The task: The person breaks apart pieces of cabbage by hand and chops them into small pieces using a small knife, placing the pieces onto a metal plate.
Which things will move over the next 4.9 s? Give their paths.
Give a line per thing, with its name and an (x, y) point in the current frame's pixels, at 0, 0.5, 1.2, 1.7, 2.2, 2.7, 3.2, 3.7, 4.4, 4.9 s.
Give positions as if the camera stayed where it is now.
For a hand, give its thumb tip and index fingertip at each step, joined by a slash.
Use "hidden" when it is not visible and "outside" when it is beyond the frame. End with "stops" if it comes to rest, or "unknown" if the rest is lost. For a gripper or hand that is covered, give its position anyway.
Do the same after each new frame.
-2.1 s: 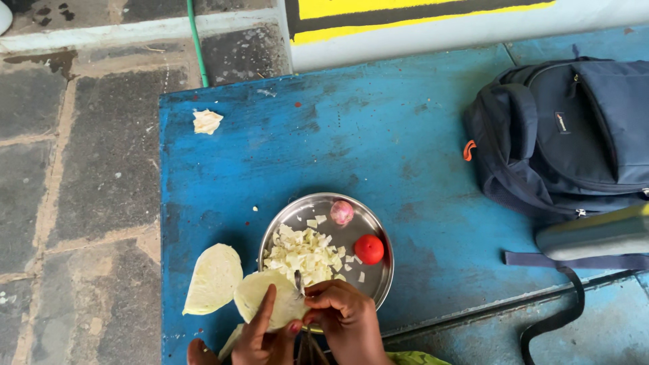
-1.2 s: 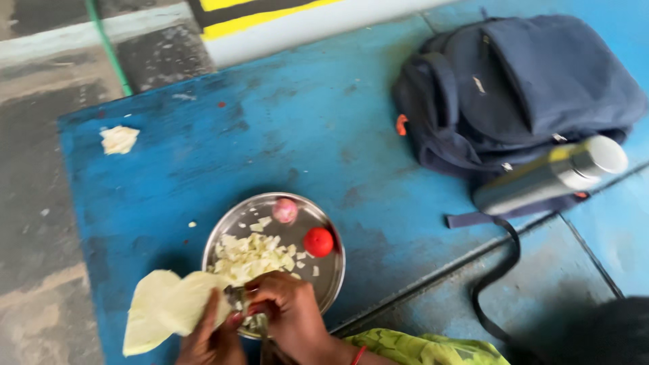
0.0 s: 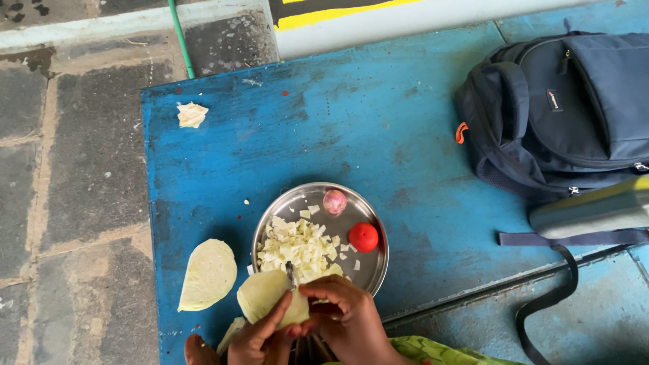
thin cabbage slice: (271, 299) (269, 278) (275, 314) (280, 317) (282, 290) (275, 277) (263, 271) (278, 326) (282, 273) (265, 277)
left hand: (298, 326)/(290, 296) (288, 297)/(283, 273) (290, 349)/(295, 315) (297, 345)/(282, 293) (301, 315)/(280, 271) (293, 292)/(274, 262) (286, 287)/(260, 256) outside/(280, 307) (298, 298)/(283, 263) (280, 298)/(260, 265)
right hand: (306, 324)/(299, 293) (305, 292)/(304, 272) (307, 362)/(302, 293) (300, 356)/(299, 296) (310, 315)/(302, 274) (305, 296)/(300, 266) (319, 264)/(313, 240) (315, 363)/(306, 288) (314, 293)/(304, 261) (314, 276)/(307, 253)

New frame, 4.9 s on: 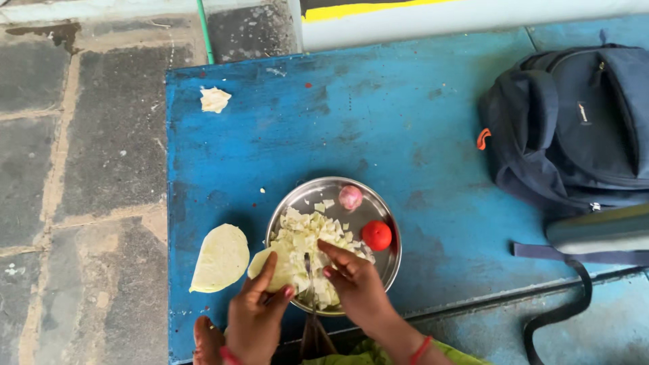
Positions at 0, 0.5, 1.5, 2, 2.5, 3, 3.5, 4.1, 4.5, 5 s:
thin cabbage slice: (276, 269) (298, 309) (300, 304) (293, 260) (284, 280) (305, 309) (304, 282) (293, 272) (300, 312) (309, 301)
left hand: (290, 291)/(272, 256) (306, 348)/(304, 290) (313, 332)/(293, 276) (303, 281)/(283, 244) (290, 301)/(270, 260) (309, 340)/(303, 285) (307, 303)/(298, 261) (297, 291)/(278, 257) (295, 330)/(297, 284) (309, 318)/(307, 277)
right hand: (325, 272)/(319, 249) (318, 359)/(316, 277) (310, 342)/(310, 282) (323, 279)/(314, 250) (328, 275)/(322, 246) (307, 356)/(308, 281) (318, 307)/(312, 263) (320, 286)/(320, 249) (329, 329)/(318, 273) (313, 335)/(313, 277)

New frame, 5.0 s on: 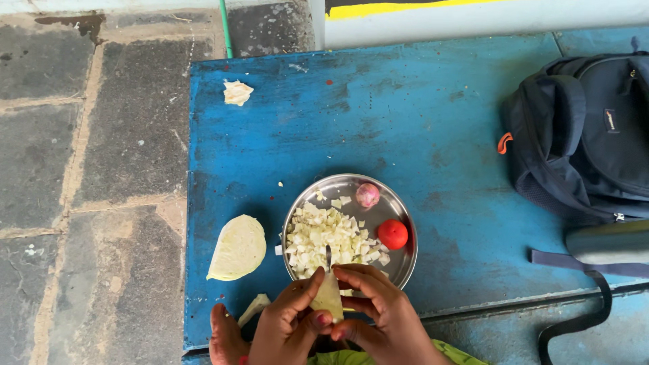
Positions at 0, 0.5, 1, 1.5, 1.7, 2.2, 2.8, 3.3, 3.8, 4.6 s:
thin cabbage slice: (328, 297) (316, 264) (310, 277) (322, 299) (310, 292) (329, 306) (328, 291) (321, 267) (317, 280) hidden
left hand: (327, 313)/(325, 273) (316, 278)/(314, 246) (309, 293)/(299, 256) (321, 319)/(320, 279) (309, 308)/(303, 271) (324, 325)/(329, 283) (334, 306)/(331, 271) (322, 281)/(319, 256) (318, 286)/(313, 271) (313, 288)/(312, 275)
right hand: (332, 331)/(333, 272) (333, 282)/(333, 252) (348, 270)/(339, 248) (339, 329)/(340, 285) (337, 320)/(338, 273) (333, 350)/(328, 281) (336, 319)/(330, 270) (337, 283)/(331, 257) (335, 285)/(330, 266) (337, 282)/(336, 261)

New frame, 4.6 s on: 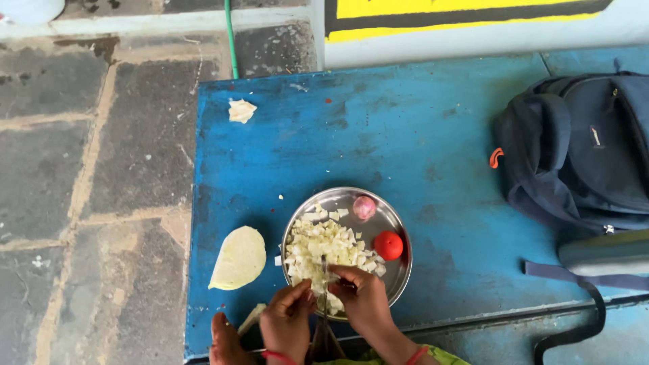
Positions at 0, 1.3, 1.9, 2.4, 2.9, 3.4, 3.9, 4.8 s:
thin cabbage slice: hidden (321, 283) (324, 286) (327, 288) (316, 284) (305, 280) (321, 287) hidden
left hand: (308, 291)/(307, 278) (320, 292)/(319, 278) (307, 273)/(308, 271) (319, 286)/(323, 281) (316, 279)/(321, 275) (302, 276)/(306, 261) (314, 285)/(311, 268) (308, 282)/(306, 267)
right hand: (332, 284)/(331, 264) (336, 288)/(332, 274) (338, 265)/(337, 259) (334, 294)/(330, 281) (333, 280)/(331, 272) (348, 267)/(343, 259) (331, 302)/(331, 281) (335, 275)/(334, 264)

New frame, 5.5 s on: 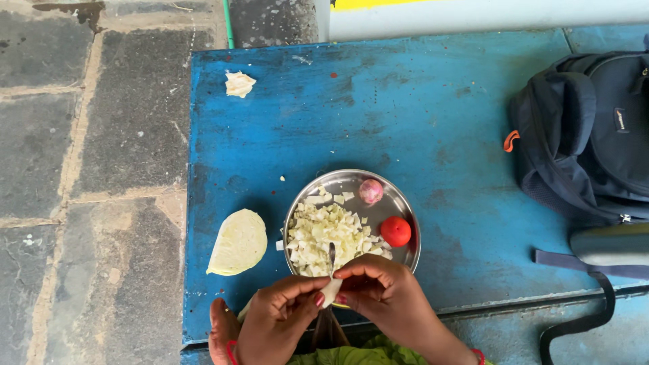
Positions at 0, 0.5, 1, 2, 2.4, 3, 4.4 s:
thin cabbage slice: (330, 292) (325, 280) (327, 280) (332, 280) (332, 280) (332, 280) hidden
left hand: (322, 300)/(328, 283) (321, 291)/(323, 269) (315, 289)/(319, 270) (323, 290)/(327, 273) (326, 275)/(326, 261) (327, 288)/(332, 273) (243, 256)/(206, 234)
right hand: (343, 299)/(337, 279) (343, 286)/(335, 273) (344, 279)/(341, 267) (335, 289)/(338, 273) (335, 274)/(339, 266) (335, 289)/(337, 274) (358, 266)/(352, 232)

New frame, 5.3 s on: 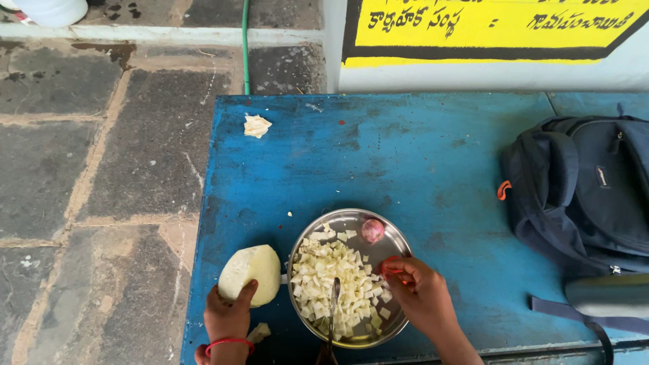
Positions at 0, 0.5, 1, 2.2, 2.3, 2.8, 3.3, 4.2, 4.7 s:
large cabbage wedge: (250, 276) (309, 347) (313, 337) (341, 351) (338, 340) (340, 315) (319, 284) (259, 270) (253, 313)
narrow cabbage wedge: hidden hidden hidden hidden hidden hidden hidden (382, 249) (377, 333)
left hand: (252, 283)/(233, 286) (284, 362)/(276, 294) (298, 341)/(288, 321) (324, 323)/(303, 301) (320, 316)/(301, 297) (316, 282)/(301, 275) (309, 281)/(295, 267) (265, 260)/(236, 252) (297, 305)/(317, 272)
right hand: (388, 275)/(387, 266) (337, 326)/(337, 301) (336, 348)/(346, 300) outside/(344, 298) outside/(345, 289) (367, 296)/(357, 273) (364, 266)/(343, 255) (404, 229)/(382, 220) (426, 293)/(379, 268)

